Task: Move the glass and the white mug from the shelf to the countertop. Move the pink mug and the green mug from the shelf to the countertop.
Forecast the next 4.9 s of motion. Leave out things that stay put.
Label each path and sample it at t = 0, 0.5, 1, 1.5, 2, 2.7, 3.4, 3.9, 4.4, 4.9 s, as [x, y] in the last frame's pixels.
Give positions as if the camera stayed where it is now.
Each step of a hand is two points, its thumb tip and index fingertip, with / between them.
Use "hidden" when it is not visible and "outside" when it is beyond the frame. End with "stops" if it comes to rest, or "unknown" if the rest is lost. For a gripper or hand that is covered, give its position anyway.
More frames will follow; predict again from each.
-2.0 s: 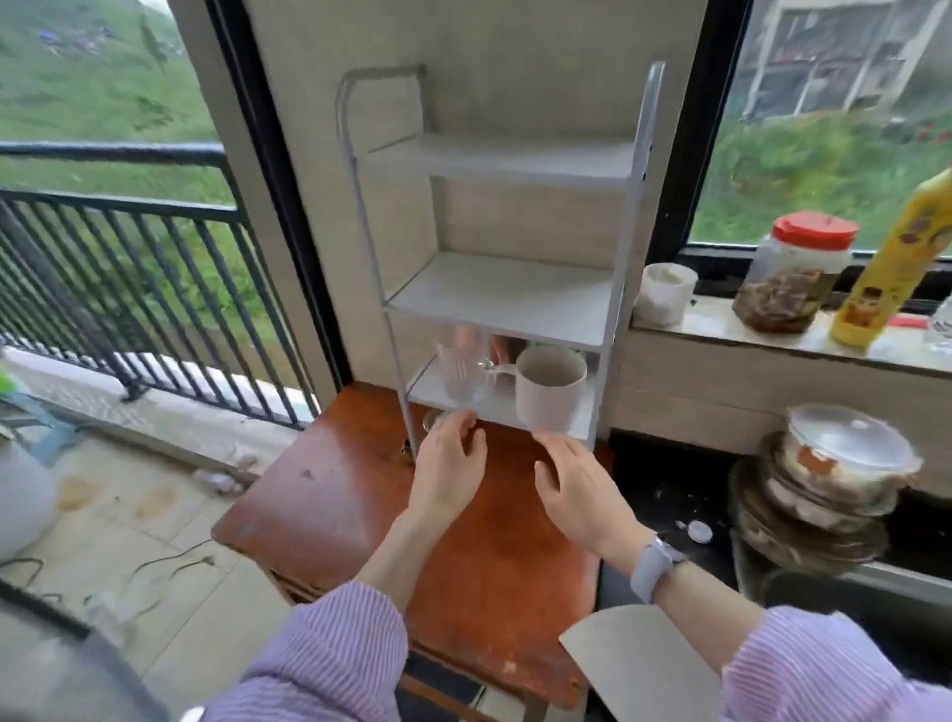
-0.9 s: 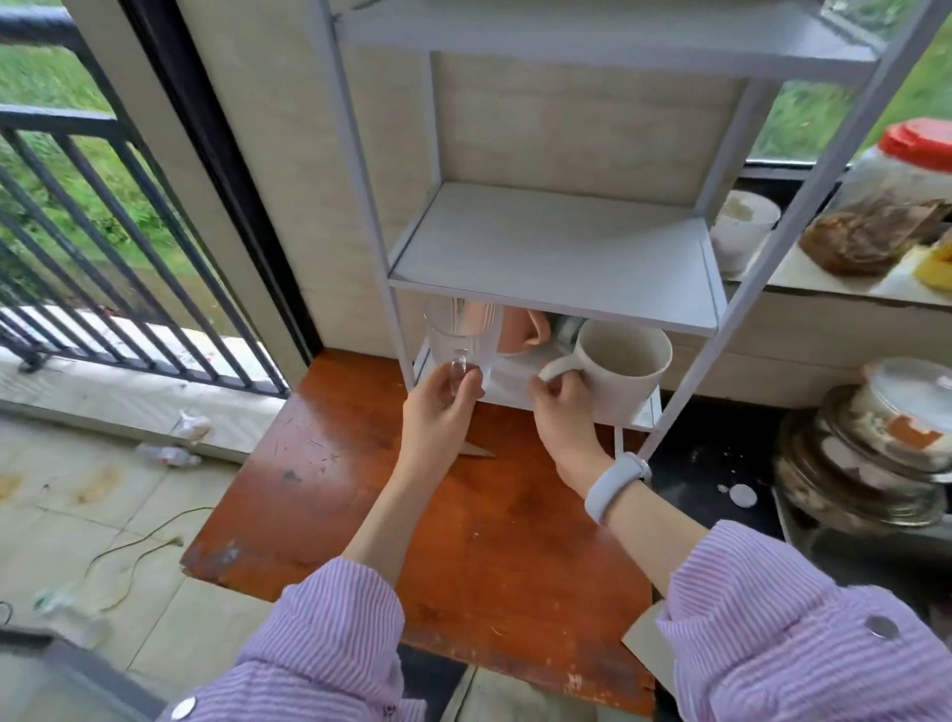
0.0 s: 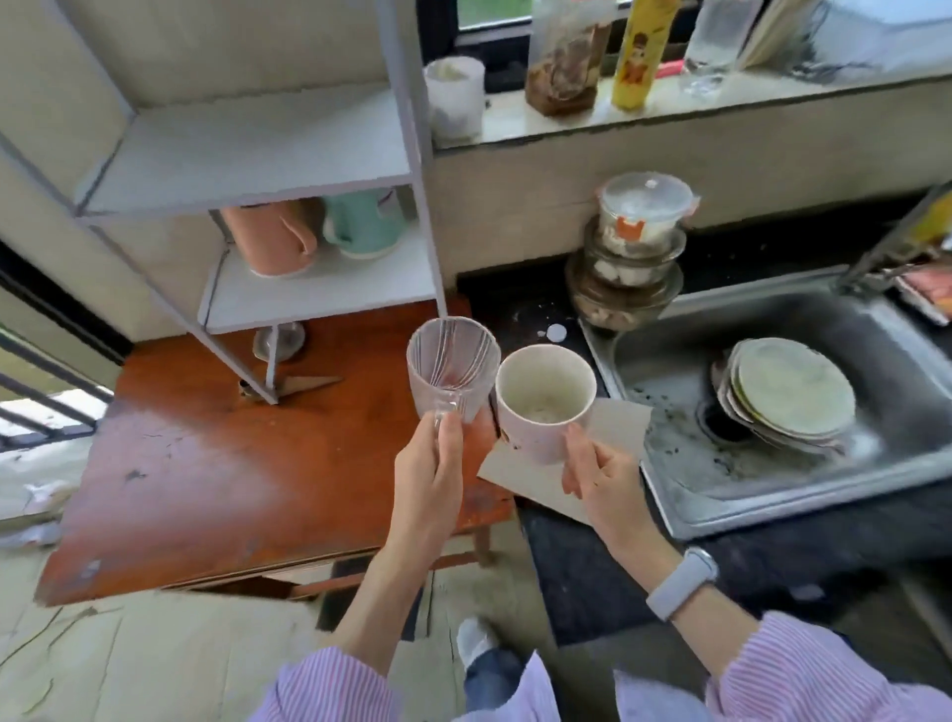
ribbed clear glass mug: [451, 369] outside outside outside outside outside outside outside outside hidden
white mug: [544, 402] outside outside hidden hidden hidden hidden hidden hidden hidden
left hand: [446, 411]/[471, 435] outside outside outside outside outside outside outside outside outside
right hand: [565, 424]/[572, 485] outside outside outside unknown

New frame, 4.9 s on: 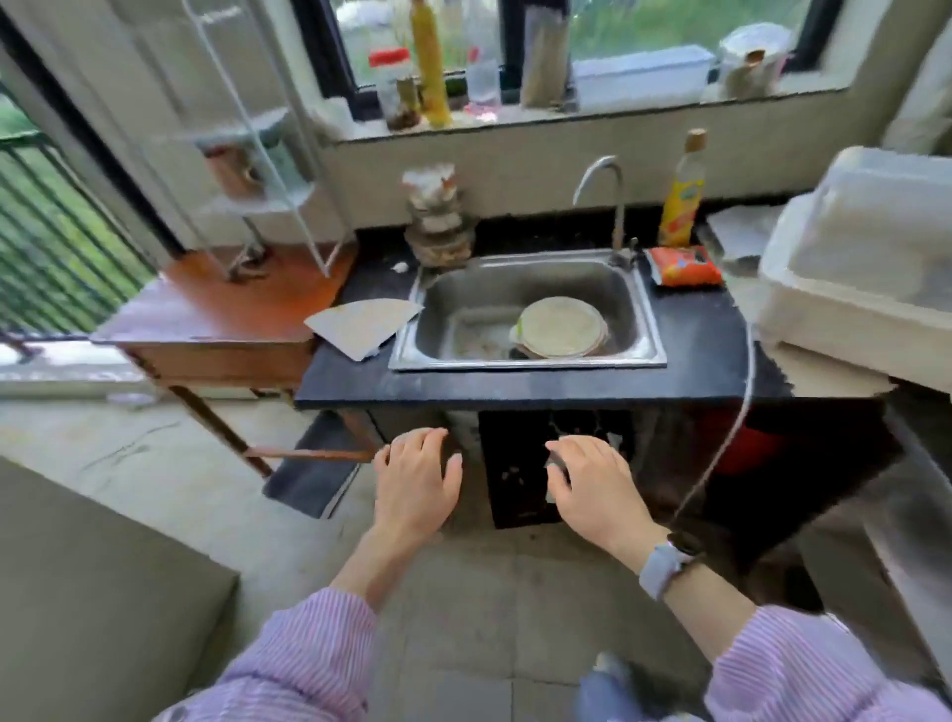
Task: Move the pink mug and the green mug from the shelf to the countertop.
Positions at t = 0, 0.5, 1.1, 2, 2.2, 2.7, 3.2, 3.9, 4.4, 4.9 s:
pink mug: [235, 168] [235, 168] [235, 168] [235, 168] [230, 176] [219, 182] [209, 189] [295, 256] [502, 391] outside
green mug: [280, 167] [280, 167] [280, 167] [280, 167] [272, 172] [262, 178] [247, 189] [346, 294] [546, 494] outside
left hand: [448, 454]/[437, 431] [220, 349]/[217, 345] [178, 230]/[180, 225] [244, 194]/[246, 180] [239, 189]/[242, 182] [218, 184]/[227, 188] [195, 193]/[213, 198] [283, 267]/[298, 268] [493, 406]/[494, 430] outside/[906, 642]
right hand: [543, 460]/[539, 436] [291, 330]/[291, 326] [225, 227]/[229, 219] [257, 189]/[259, 181] [252, 188]/[250, 185] [245, 183]/[243, 186] [239, 191]/[230, 202] [341, 306]/[321, 320] [536, 522]/[487, 538] outside

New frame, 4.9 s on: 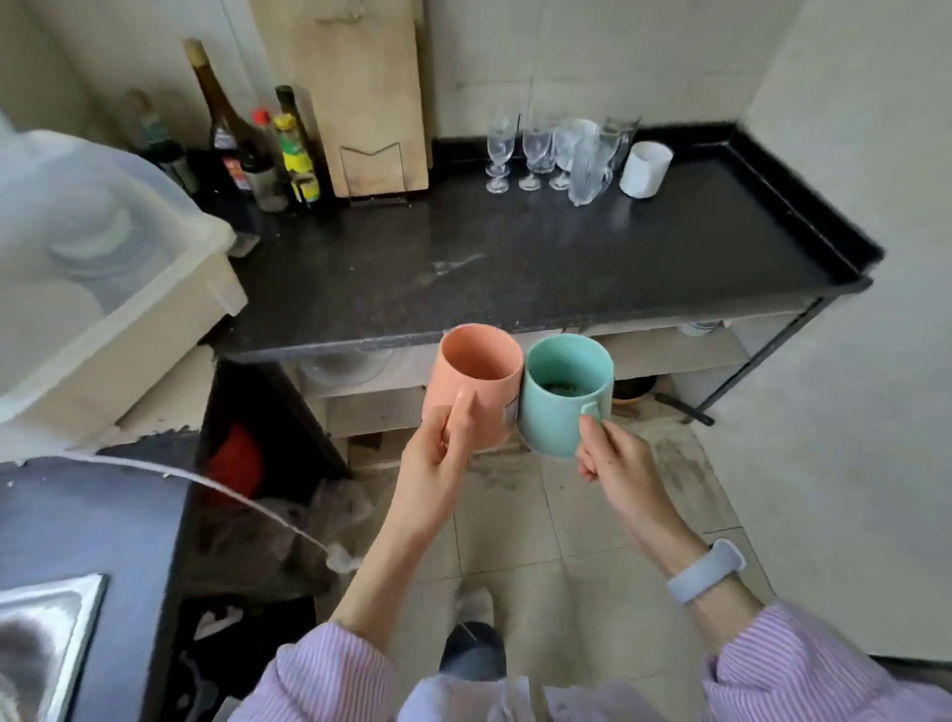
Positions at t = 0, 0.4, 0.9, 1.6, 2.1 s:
pink mug: [474, 386] [537, 228] [525, 189] [507, 178] [504, 182]
green mug: [567, 393] [600, 253] [575, 192] [551, 177] [551, 177]
left hand: [470, 403]/[472, 445] [529, 248]/[538, 258] [523, 196]/[528, 218] [508, 192]/[517, 199] [509, 199]/[509, 207]
right hand: [583, 416]/[595, 455] [608, 275]/[603, 299] [583, 206]/[588, 222] [559, 192]/[555, 201] [555, 195]/[548, 200]

